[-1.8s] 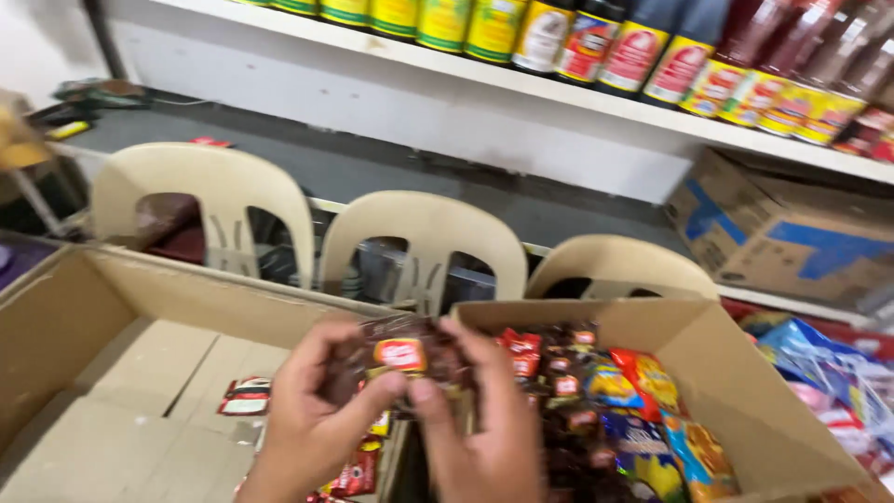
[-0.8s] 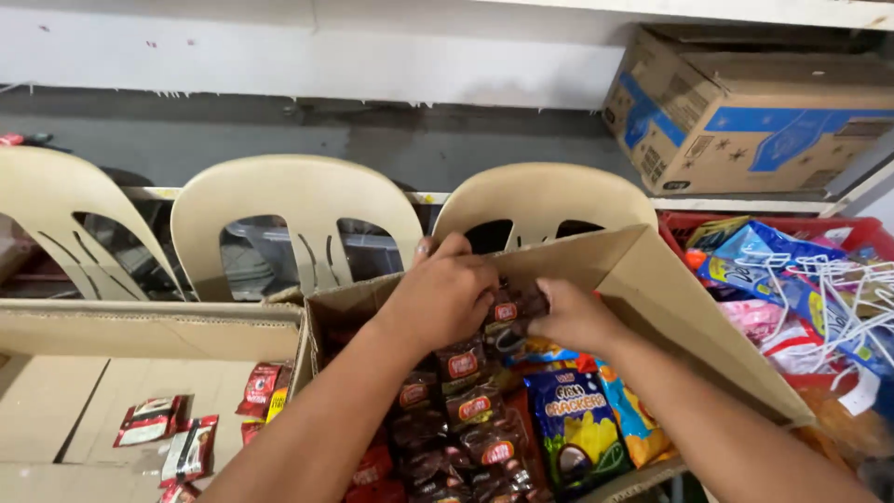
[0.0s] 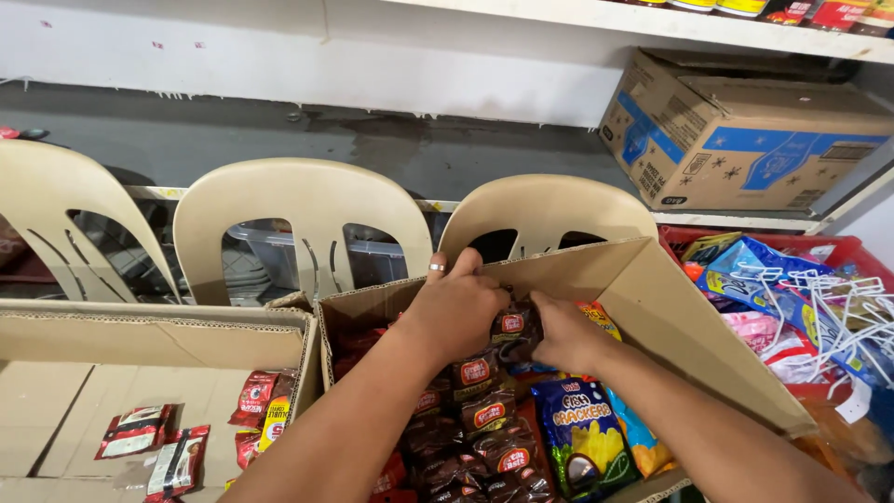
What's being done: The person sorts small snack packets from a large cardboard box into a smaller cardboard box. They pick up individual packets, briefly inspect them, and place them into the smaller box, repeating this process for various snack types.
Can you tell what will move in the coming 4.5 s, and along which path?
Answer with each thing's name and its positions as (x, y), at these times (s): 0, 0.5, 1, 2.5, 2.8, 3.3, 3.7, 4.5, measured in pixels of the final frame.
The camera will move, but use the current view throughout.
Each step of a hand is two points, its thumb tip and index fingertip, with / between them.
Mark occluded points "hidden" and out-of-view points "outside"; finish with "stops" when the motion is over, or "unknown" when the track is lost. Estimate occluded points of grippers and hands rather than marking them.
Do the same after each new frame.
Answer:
bunch of brown coffee sachets: (514, 326) (511, 326) (511, 324) (510, 292) stops
red and white coffee sachet: (177, 462) (177, 462) (177, 462) (177, 462) (177, 462) (223, 437) (243, 443) (243, 443)
brown and yellow coffee sachet: hidden hidden hidden outside outside outside outside (170, 493)
left hand: (478, 320)/(492, 310) (478, 320)/(502, 315) (475, 324)/(497, 317) (215, 444)/(227, 421) (229, 478)/(243, 463) (209, 484)/(220, 465) outside/(260, 490) outside/(254, 478)

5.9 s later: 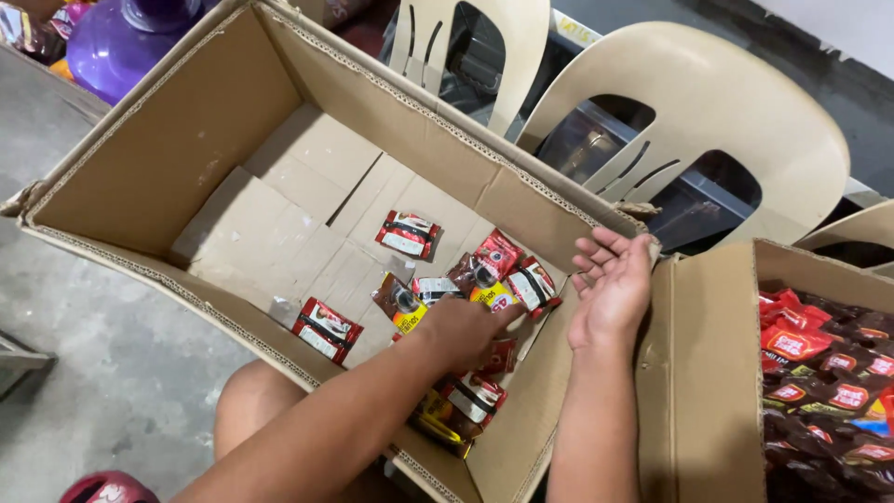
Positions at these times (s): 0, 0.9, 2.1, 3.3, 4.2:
red Nescafe sachet: (408, 233) (427, 231) (499, 234) outside (873, 442)
red Nescafe sachet with yellow strip: (532, 288) (537, 274) (572, 275) outside outside
left hand: (490, 349)/(506, 320) (425, 261)/(433, 232) (488, 216)/(526, 216) outside outside
right hand: (645, 240)/(599, 235) (517, 312)/(525, 276) (589, 262)/(575, 236) outside outside

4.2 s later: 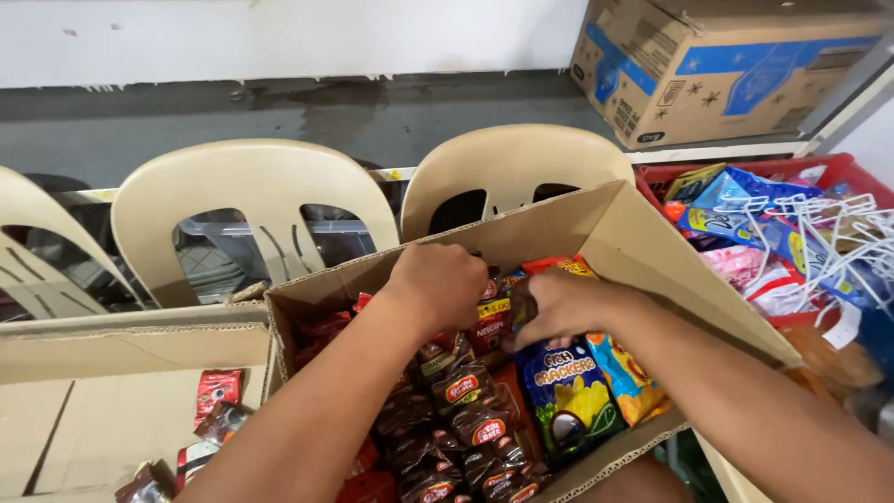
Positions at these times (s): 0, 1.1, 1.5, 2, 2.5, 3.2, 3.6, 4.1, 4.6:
red Nescafe sachet with yellow strip: (493, 330) (496, 277) (513, 264) (537, 309) (509, 333) (492, 338) stops
left hand: (463, 307)/(462, 293) (487, 281)/(493, 235) (494, 250)/(484, 249) (500, 270)/(491, 269) (464, 309)/(468, 309) (469, 301)/(471, 301) (481, 331)/(472, 302) (459, 339)/(476, 298) (470, 338)/(489, 278)
right hand: (513, 350)/(520, 332) (502, 279)/(486, 262) (534, 277)/(525, 243) (547, 310)/(539, 300) (521, 336)/(522, 323) (496, 337)/(500, 321) (490, 329)/(514, 314) (491, 296)/(509, 311) (507, 361)/(481, 301)

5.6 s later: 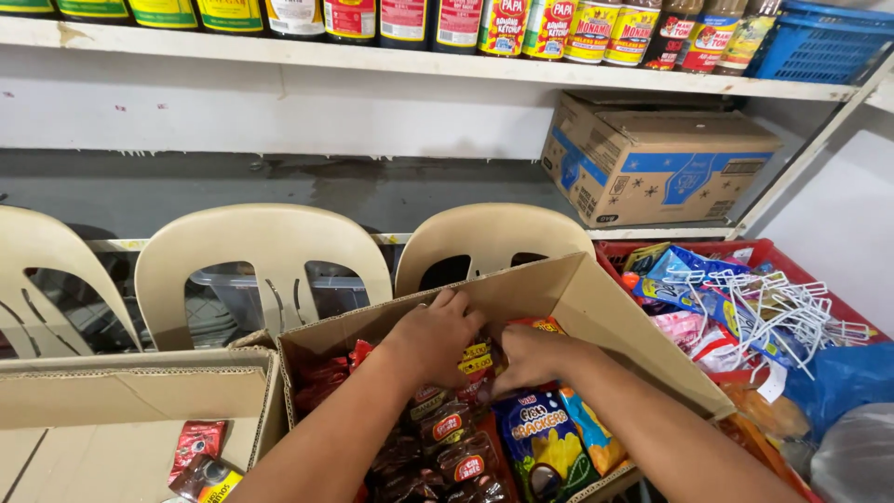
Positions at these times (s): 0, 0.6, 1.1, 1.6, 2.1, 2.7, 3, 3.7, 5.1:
left hand: (460, 386)/(475, 325) (477, 381)/(487, 313) (147, 447)/(145, 415) outside outside outside outside outside (33, 466)/(41, 467)
right hand: (489, 401)/(493, 367) (491, 381)/(482, 326) (448, 340)/(447, 316) outside outside outside outside outside (77, 489)/(91, 467)

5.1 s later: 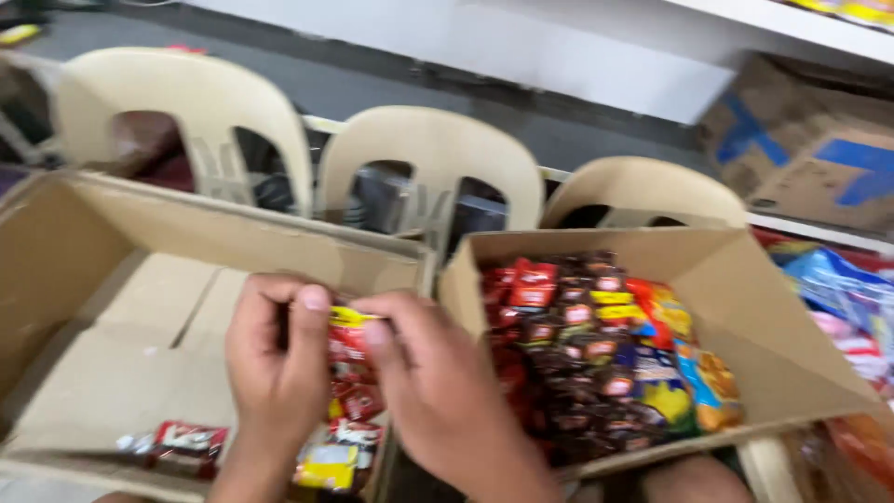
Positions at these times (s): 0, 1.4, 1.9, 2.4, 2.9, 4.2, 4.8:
red coffee sachet with yellow strip: (349, 335) (654, 356) (655, 342) stops
small bunch of red Nescafe sachets: hidden (349, 404) (349, 404) (349, 404) (347, 400) (329, 309) (334, 303)
left hand: (322, 299)/(322, 301) (654, 332)/(647, 325) (711, 326)/(710, 300) (336, 318)/(331, 294) (303, 401)/(318, 373) (312, 322)/(310, 299) (302, 306)/(301, 322)
right hand: (373, 326)/(368, 313) (660, 378)/(677, 364) (678, 339)/(684, 319) (568, 465)/(555, 441) (357, 350)/(348, 349) (330, 298)/(326, 301) (331, 297)/(328, 278)

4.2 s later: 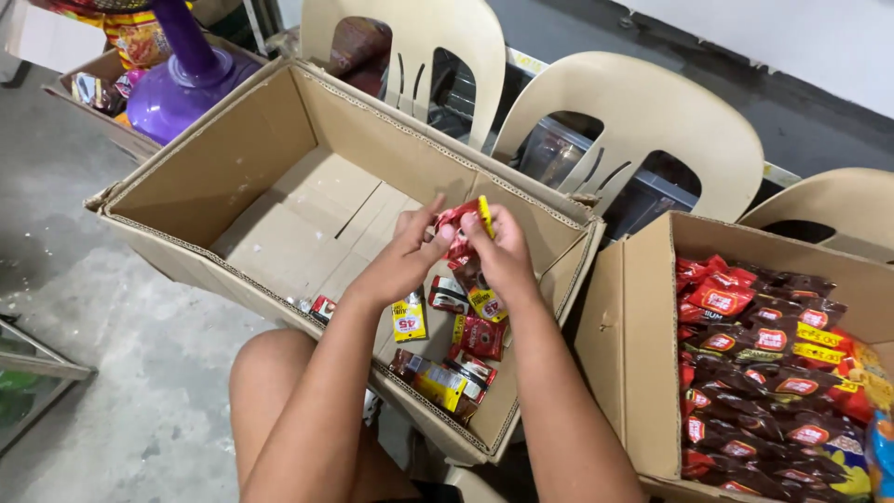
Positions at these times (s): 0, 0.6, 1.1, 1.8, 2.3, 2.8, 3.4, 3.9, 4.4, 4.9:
small bunch of red Nescafe sachets: (464, 228) (471, 223) (476, 230) (478, 240) (477, 244) (480, 232) outside outside (876, 431) outside
left hand: (448, 234)/(450, 212) (444, 215)/(437, 230) (467, 247)/(467, 250) (465, 261)/(467, 272) (470, 241)/(458, 225) (462, 234)/(459, 233) outside (842, 408)/(863, 403) (826, 417)/(836, 398) (867, 424)/(868, 406)
right hand: (469, 217)/(463, 219) (473, 215)/(473, 197) (503, 202)/(493, 200) (507, 202)/(496, 206) (479, 217)/(479, 222) (481, 210)/(483, 213) outside (880, 470)/(887, 440) (830, 456)/(864, 412) (847, 450)/(883, 400)

